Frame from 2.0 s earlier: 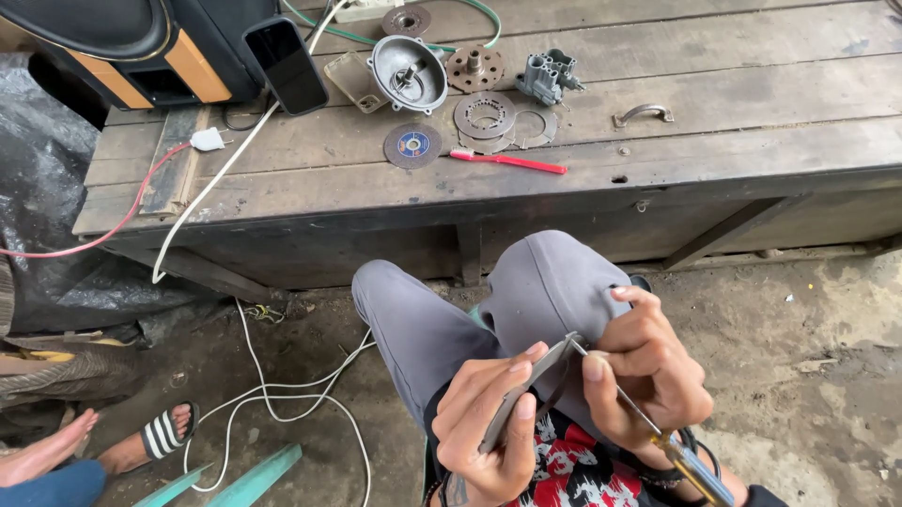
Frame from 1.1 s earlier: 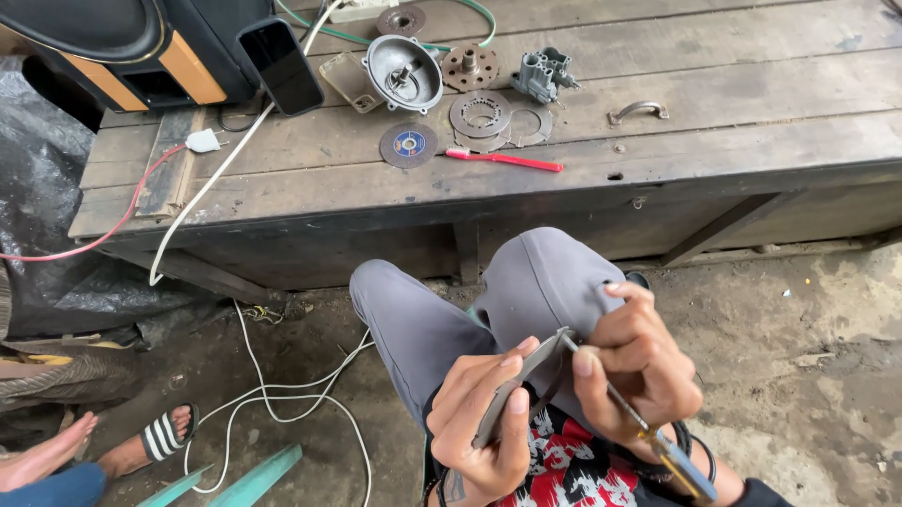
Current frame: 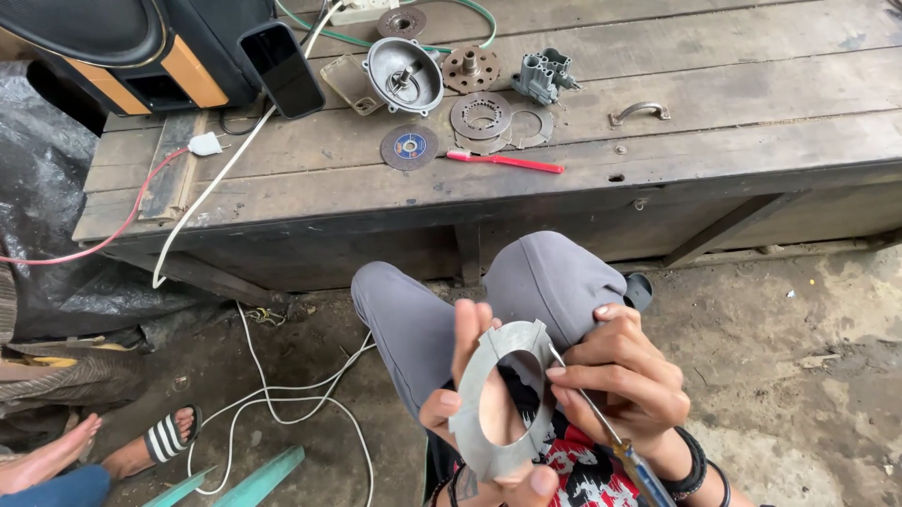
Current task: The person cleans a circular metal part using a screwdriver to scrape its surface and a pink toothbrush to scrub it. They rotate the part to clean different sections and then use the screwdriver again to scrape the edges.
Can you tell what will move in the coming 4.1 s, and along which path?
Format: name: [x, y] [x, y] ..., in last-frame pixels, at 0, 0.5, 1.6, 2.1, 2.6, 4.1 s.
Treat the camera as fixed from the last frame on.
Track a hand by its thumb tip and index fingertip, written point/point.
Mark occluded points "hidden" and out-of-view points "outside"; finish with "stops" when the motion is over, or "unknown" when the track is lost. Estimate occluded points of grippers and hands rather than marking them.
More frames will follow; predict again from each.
gray metal ring plate with tabs: [506, 399] [529, 397] stops
screwdriver with blue and amber handle: [616, 438] [660, 413] [655, 420] [667, 407] stops
left hand: [550, 465]/[468, 405] [559, 436]/[494, 373] [548, 416]/[513, 371] [553, 418]/[516, 373] [553, 414]/[516, 373] [556, 417]/[520, 379]
right hand: [555, 384]/[555, 378] [594, 373]/[608, 374] [598, 365]/[621, 380] [609, 358]/[632, 375] [601, 364]/[624, 379] [606, 359]/[631, 378]

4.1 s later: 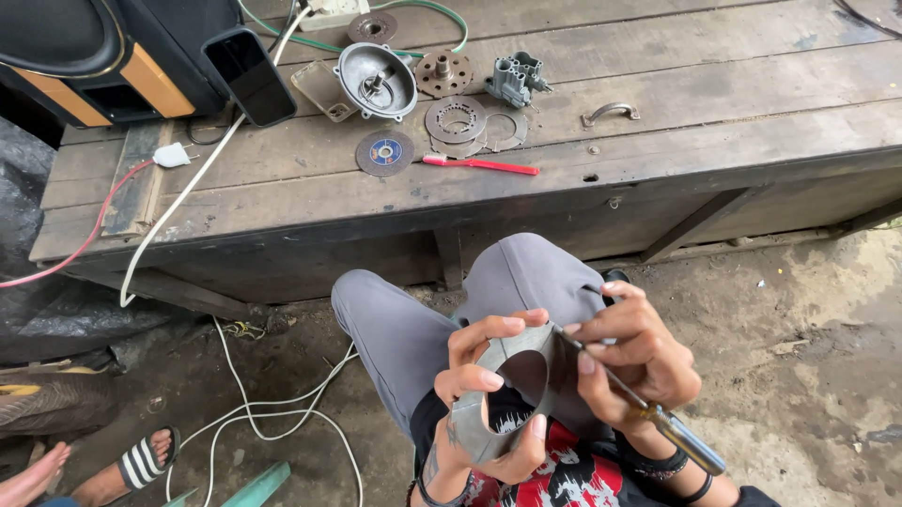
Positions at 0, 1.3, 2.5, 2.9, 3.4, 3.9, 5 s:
screwdriver with blue and amber handle: [641, 401] [639, 421] [637, 420] [647, 412] [641, 418] stops

